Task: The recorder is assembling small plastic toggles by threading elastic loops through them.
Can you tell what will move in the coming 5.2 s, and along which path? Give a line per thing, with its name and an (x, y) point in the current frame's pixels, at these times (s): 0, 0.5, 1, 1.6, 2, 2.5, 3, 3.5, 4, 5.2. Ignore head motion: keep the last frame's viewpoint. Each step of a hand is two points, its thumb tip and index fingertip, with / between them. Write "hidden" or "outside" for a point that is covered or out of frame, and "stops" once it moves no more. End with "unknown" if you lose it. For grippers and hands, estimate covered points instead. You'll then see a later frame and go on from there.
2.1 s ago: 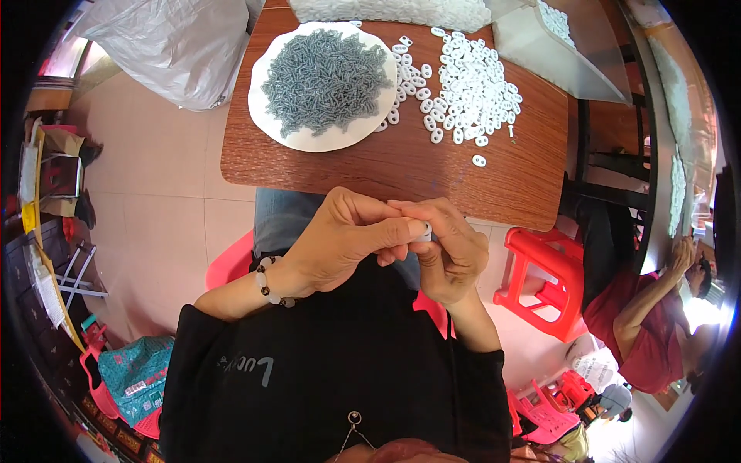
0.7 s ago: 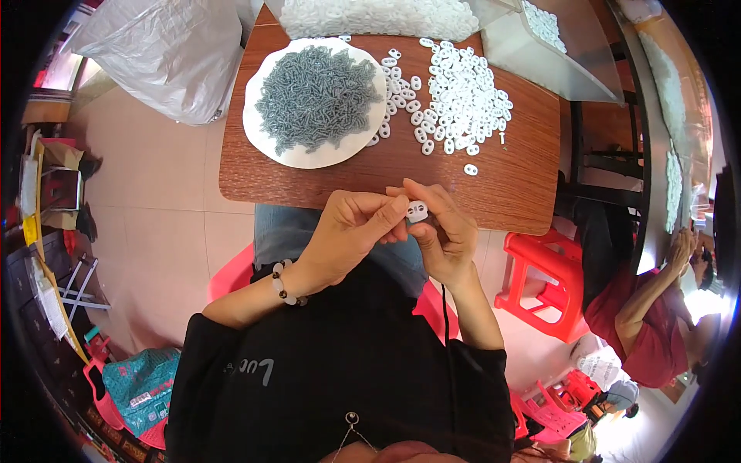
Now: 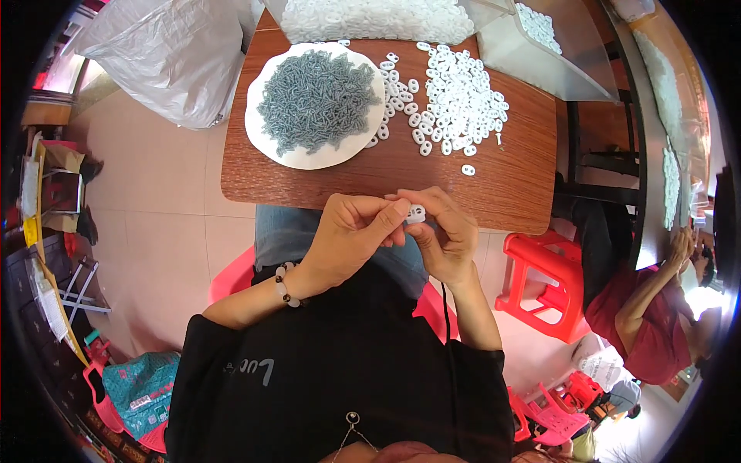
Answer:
white toggle assembly with gray pin: (416, 214) (418, 214) (433, 197) (497, 130) (567, 51) hidden hidden hidden hidden hidden
left hand: (403, 206)/(407, 233) (406, 211)/(415, 228) (423, 198)/(425, 216) (396, 183)/(397, 208) (362, 181)/(363, 205) (379, 205)/(378, 208) (365, 230)/(363, 236) (299, 225)/(287, 200) (310, 236)/(292, 208) (337, 246)/(347, 241)
right hand: (402, 226)/(404, 193) (404, 223)/(404, 194) (423, 210)/(423, 175) (497, 132)/(496, 112) (571, 51)/(576, 47) (457, 128)/(457, 123) (449, 117)/(456, 117) (415, 263)/(413, 249) (429, 250)/(417, 232) (431, 125)/(433, 116)

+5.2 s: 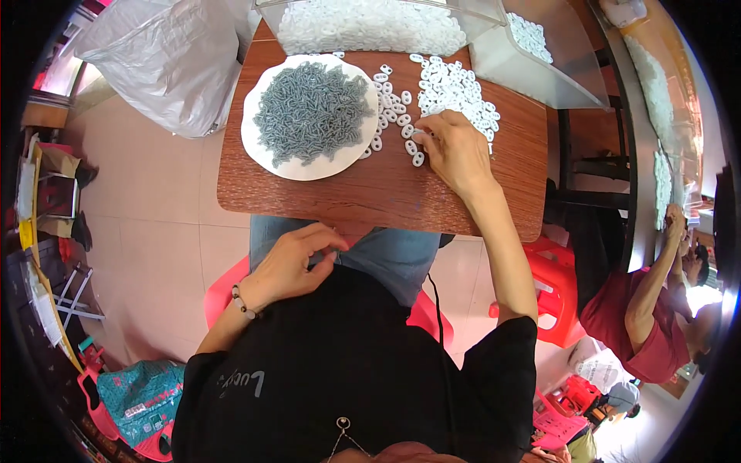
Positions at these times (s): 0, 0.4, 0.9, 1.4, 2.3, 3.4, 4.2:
white oval two-hole toggle piece: (418, 132) (418, 158) (401, 209) (396, 211) (396, 203) (391, 202) (418, 196)
left hand: (331, 256)/(341, 250) (374, 212)/(383, 207) (393, 206)/(400, 214) (388, 211)/(395, 207) (385, 203)/(395, 206) (386, 203)/(389, 203) (346, 166)/(346, 158)
right hand: (423, 136)/(425, 126) (426, 157)/(422, 153) (411, 212)/(411, 206) (403, 220)/(405, 201) (391, 214)/(395, 203) (399, 206)/(397, 197) (420, 202)/(418, 203)

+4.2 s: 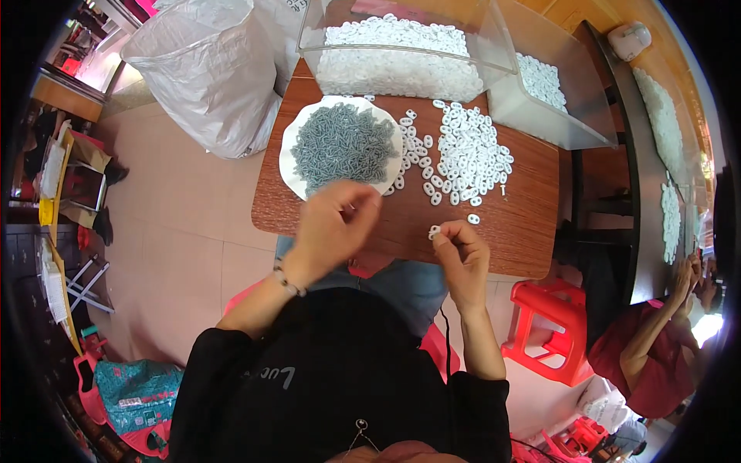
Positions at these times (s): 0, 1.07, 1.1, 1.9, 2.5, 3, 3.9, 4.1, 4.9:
white oval two-hole toggle piece: (434, 231) (426, 232) (425, 232) (414, 218) (415, 224) stops
left hand: (372, 201)/(373, 193) (329, 161)/(321, 162) (329, 157)/(323, 160) (390, 205)/(383, 181) (399, 212)/(392, 191) (397, 212)/(392, 193) (398, 214)/(394, 197) (400, 215)/(395, 197) (403, 223)/(397, 201)
right hand: (436, 237)/(434, 238) (429, 238)/(428, 240) (429, 238)/(428, 240) (415, 226)/(418, 232) (416, 230)/(419, 236) stops

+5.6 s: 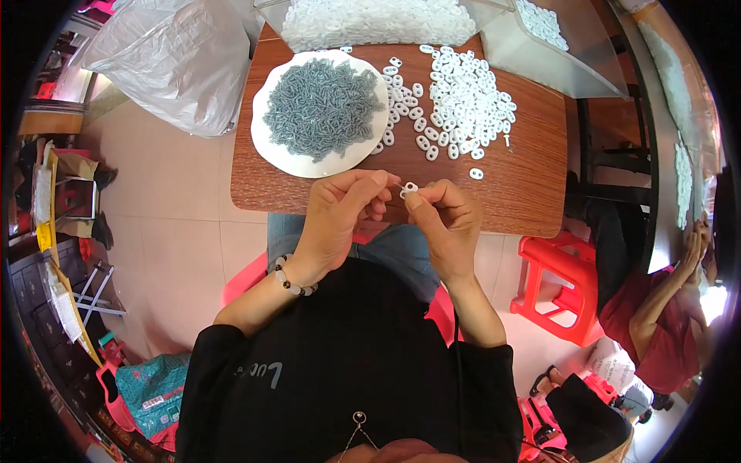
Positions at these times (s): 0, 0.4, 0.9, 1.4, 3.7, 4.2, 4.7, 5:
white oval two-hole toggle piece: (409, 190) (466, 198) (477, 201) (459, 193) (435, 218) (432, 238) (431, 246) (434, 252)
small gray pin: (401, 185) (460, 191) (470, 194) (451, 187) (430, 216) (427, 238) hidden hidden
white oval two-hole toggle piece: (432, 153) (432, 153) (434, 153) (429, 186) (430, 210) (430, 232) (430, 241) (432, 247)
left hand: (374, 178)/(392, 182) (424, 179)/(421, 160) (432, 157)/(427, 149) (417, 179)/(427, 186) (423, 212)/(426, 209) (422, 229)/(427, 228) (420, 239)/(427, 240) (421, 243)/(426, 254)
right hand: (412, 198)/(412, 206) (467, 205)/(467, 212) (476, 209)/(476, 212) (461, 199)/(462, 206) (432, 230)/(440, 205) (423, 249)/(419, 207) (424, 257)/(419, 220) (426, 258)/(421, 227)

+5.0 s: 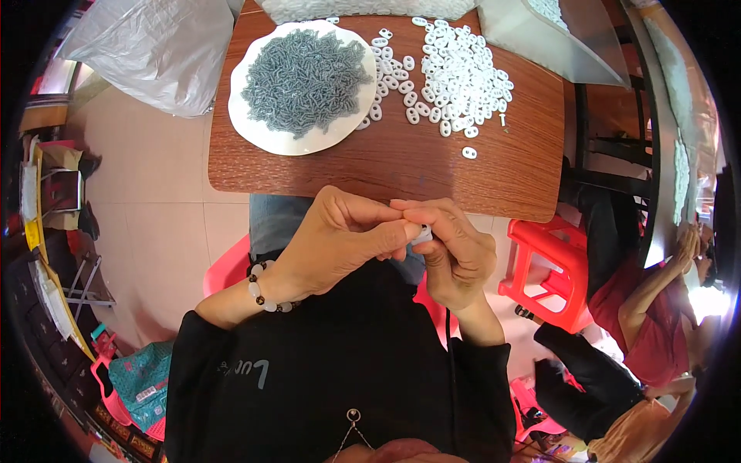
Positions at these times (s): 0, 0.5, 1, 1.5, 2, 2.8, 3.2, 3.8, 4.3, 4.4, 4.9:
white oval two-hole toggle piece: (423, 236) (421, 205) (585, 26) hidden hidden hidden hidden hidden hidden hidden hidden
white oval two-hole toggle piece: (421, 231) (420, 203) (584, 24) hidden hidden hidden hidden hidden hidden hidden hidden
white oval two-hole toggle piece: hidden hidden hidden hidden hidden (401, 78) (381, 140) hidden hidden hidden hidden
left hand: (409, 227)/(414, 238) (407, 203)/(414, 217) (366, 172)/(369, 199) (354, 176)/(359, 200) (372, 196)/(378, 193) (365, 191)/(371, 191) (353, 157)/(374, 165) (353, 174)/(366, 182) (342, 180)/(352, 191) (343, 182)/(353, 190) (278, 123)/(294, 124)
right hand: (414, 243)/(409, 208) (415, 207)/(406, 188) (590, 36)/(597, 26) (498, 66)/(499, 61) (441, 91)/(435, 79) (408, 77)/(411, 70) (390, 136)/(390, 126) (404, 138)/(406, 123) (420, 76)/(416, 65) (413, 71)/(408, 60) (416, 66)/(418, 62)

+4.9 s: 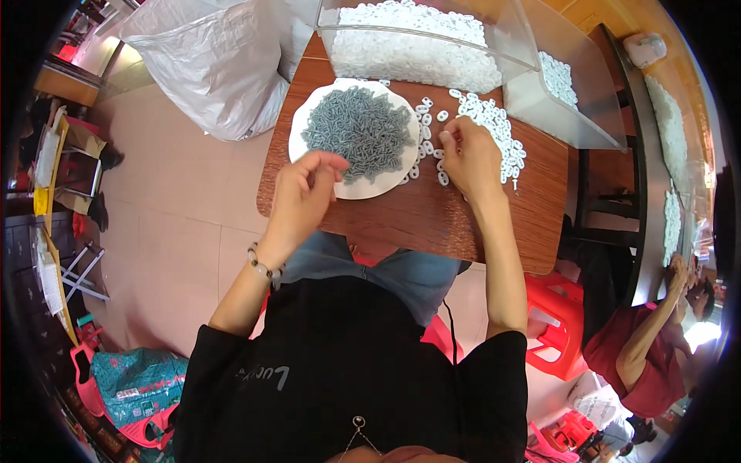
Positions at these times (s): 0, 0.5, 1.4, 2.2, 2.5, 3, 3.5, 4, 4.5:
white oval two-hole toggle piece: (446, 131) (458, 200) hidden hidden hidden hidden hidden hidden (406, 172)
small gray pin: hidden hidden (367, 135) (365, 138) (369, 143) (370, 137) (379, 142) (383, 151) (371, 144)
left hand: (333, 168)/(346, 170) (357, 181)/(361, 173) (368, 140)/(364, 135) (361, 134)/(362, 143) (366, 137)/(368, 149) (360, 136)/(365, 143) (370, 141)/(364, 141) (372, 153)/(367, 147) (364, 140)/(369, 157)
right hand: (450, 134)/(452, 130) (453, 204)/(454, 191) (439, 209)/(439, 201) (384, 157)/(383, 151) (375, 149)/(376, 147) (378, 145)/(379, 143) (382, 145)/(380, 150) (389, 149)/(383, 159) (379, 152)/(384, 147)

